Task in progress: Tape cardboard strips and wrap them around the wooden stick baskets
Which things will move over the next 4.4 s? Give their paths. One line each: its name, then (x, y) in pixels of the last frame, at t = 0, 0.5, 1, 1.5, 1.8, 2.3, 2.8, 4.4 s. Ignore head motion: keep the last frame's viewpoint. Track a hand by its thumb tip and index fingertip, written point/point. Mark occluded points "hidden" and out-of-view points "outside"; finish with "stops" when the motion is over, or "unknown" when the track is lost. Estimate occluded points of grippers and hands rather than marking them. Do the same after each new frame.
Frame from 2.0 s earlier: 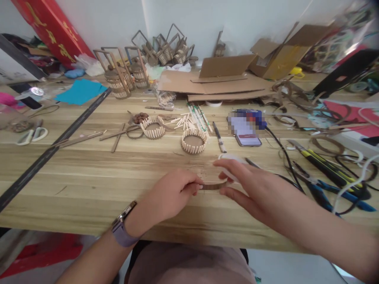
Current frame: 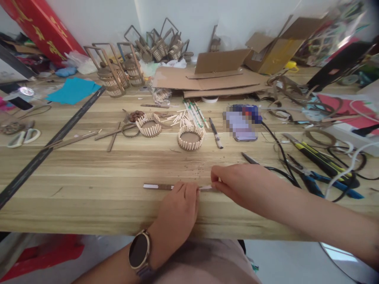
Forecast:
brown cardboard strip: (195, 189) (196, 189) (195, 188) (195, 187) (195, 188) (208, 189) (162, 182) (175, 188)
thin white tape roll: hidden (247, 200) (241, 208) (241, 207) (240, 204) hidden hidden (226, 174)
left hand: (194, 192)/(197, 193) (193, 205)/(199, 194) (195, 205)/(202, 190) (196, 205)/(202, 191) (198, 204)/(204, 190) (206, 187)/(205, 195) (199, 180)/(197, 190) (204, 198)/(212, 199)
right hand: (219, 181)/(220, 185) (221, 189)/(233, 200) (213, 187)/(222, 199) (217, 187)/(225, 199) (215, 186)/(221, 194) (218, 183)/(220, 191) (216, 183)/(213, 187) (216, 188)/(204, 174)

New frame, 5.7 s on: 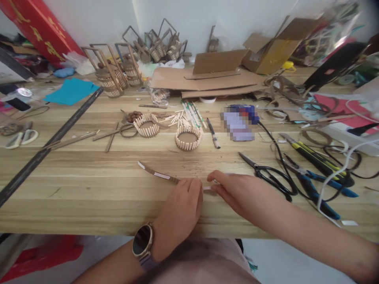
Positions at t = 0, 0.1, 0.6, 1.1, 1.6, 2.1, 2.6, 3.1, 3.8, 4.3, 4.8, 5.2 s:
brown cardboard strip: (176, 181) (176, 181) (178, 182) (177, 181) (177, 181) (178, 181) (178, 181) (178, 181) (160, 189) (161, 184) (161, 175) (160, 165)
thin white tape roll: hidden hidden (256, 213) (237, 214) (238, 211) (239, 211) (239, 213) (243, 212) (237, 193) (231, 174) (302, 135) (307, 115)
left hand: (198, 189)/(201, 196) (200, 190)/(203, 194) (198, 204)/(203, 193) (197, 206)/(201, 199) (194, 203)/(203, 192) (197, 204)/(204, 193) (196, 202)/(202, 196) (195, 203)/(203, 196) (209, 186)/(210, 190) (208, 184)/(208, 197) (152, 146)/(159, 153) (193, 167)/(211, 142)
right hand: (218, 185)/(214, 183) (221, 184)/(221, 186) (223, 192)/(229, 199) (212, 190)/(219, 196) (212, 190)/(219, 197) (212, 190)/(219, 197) (218, 192)/(225, 201) (219, 192)/(226, 198) (220, 183)/(221, 190) (223, 184)/(218, 193) (285, 152)/(279, 154) (221, 165)/(216, 157)

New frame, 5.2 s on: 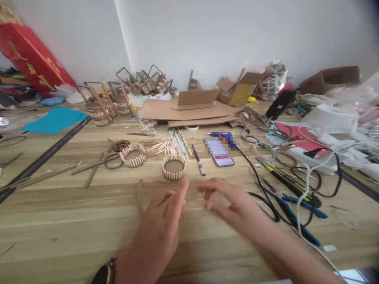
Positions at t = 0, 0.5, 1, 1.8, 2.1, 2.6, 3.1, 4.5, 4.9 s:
brown cardboard strip: (142, 207) (184, 202) (180, 200) (173, 198) (175, 197) (178, 177) (161, 186) stops
thin white tape roll: (265, 155) (265, 155) (259, 149) (188, 140) stops
left hand: (176, 205)/(191, 179) (175, 205)/(193, 200) (176, 201)/(178, 209) (170, 198)/(173, 205) (172, 196)/(175, 205) (178, 196)/(178, 195) (178, 198)/(177, 200) (177, 196)/(180, 204) (178, 195)/(181, 203)
right hand: (203, 198)/(199, 189) (203, 190)/(200, 196) (250, 147)/(252, 142) (189, 154)/(185, 147) (188, 194)/(182, 187) (186, 183)/(189, 195) (178, 195)/(184, 208) (182, 191)/(182, 197) (185, 191)/(183, 198)

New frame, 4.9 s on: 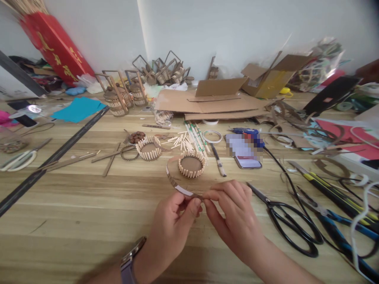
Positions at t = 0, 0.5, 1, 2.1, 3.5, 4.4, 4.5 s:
brown cardboard strip: (178, 188) (177, 188) (179, 190) (169, 187) (187, 194) (182, 190) (182, 189)
right hand: (208, 195)/(204, 202) (206, 198)/(201, 201) (210, 195)/(210, 207) (265, 160)/(262, 162) (210, 198)/(209, 203) (210, 199)/(209, 209) (210, 200)/(209, 210)

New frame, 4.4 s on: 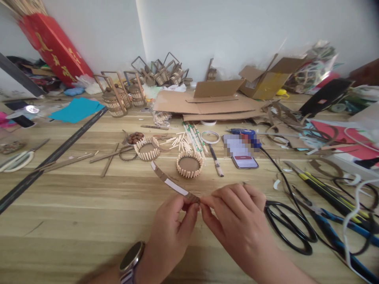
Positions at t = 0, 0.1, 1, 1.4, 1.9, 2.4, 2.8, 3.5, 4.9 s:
brown cardboard strip: (179, 189) (179, 189) (178, 188) (177, 192) (178, 187) (176, 195) (178, 191) (175, 198) (173, 185)
left hand: (194, 203)/(200, 208) (195, 203)/(199, 209) (195, 205)/(199, 211) (194, 206)/(197, 213) (196, 204)/(198, 210) (192, 206)/(196, 214) (194, 209)/(199, 215) (191, 208)/(196, 216) (184, 192)/(180, 199)
right hand: (206, 198)/(206, 208) (206, 199)/(205, 209) (208, 199)/(203, 206) (207, 200)/(204, 208) (205, 199)/(204, 206) (204, 200)/(203, 209) (208, 202)/(206, 211) (205, 201)/(201, 207) (296, 162)/(293, 166)

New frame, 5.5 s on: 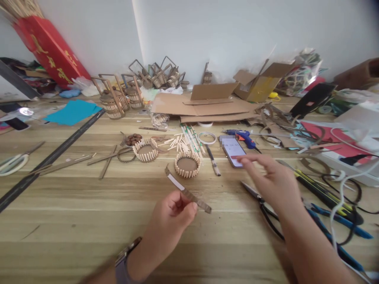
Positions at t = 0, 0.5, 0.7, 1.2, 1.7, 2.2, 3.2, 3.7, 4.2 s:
brown cardboard strip: (184, 191) (191, 196) (194, 200) (195, 201) (198, 203) (194, 197) (192, 209) stops
left hand: (197, 205)/(193, 211) (205, 210)/(202, 209) (189, 194)/(187, 201) (188, 199)/(190, 208) (194, 198)/(186, 208) (191, 202)/(190, 212) (192, 211)/(198, 218) (192, 216)/(199, 223) (190, 212)/(196, 218)
right hand: (244, 159)/(239, 160) (207, 202)/(208, 210) (211, 203)/(214, 212) (218, 202)/(220, 213) (219, 203)/(224, 213) (203, 200)/(199, 205) (208, 205)/(203, 211) (209, 202)/(204, 215) (209, 201)/(201, 210)

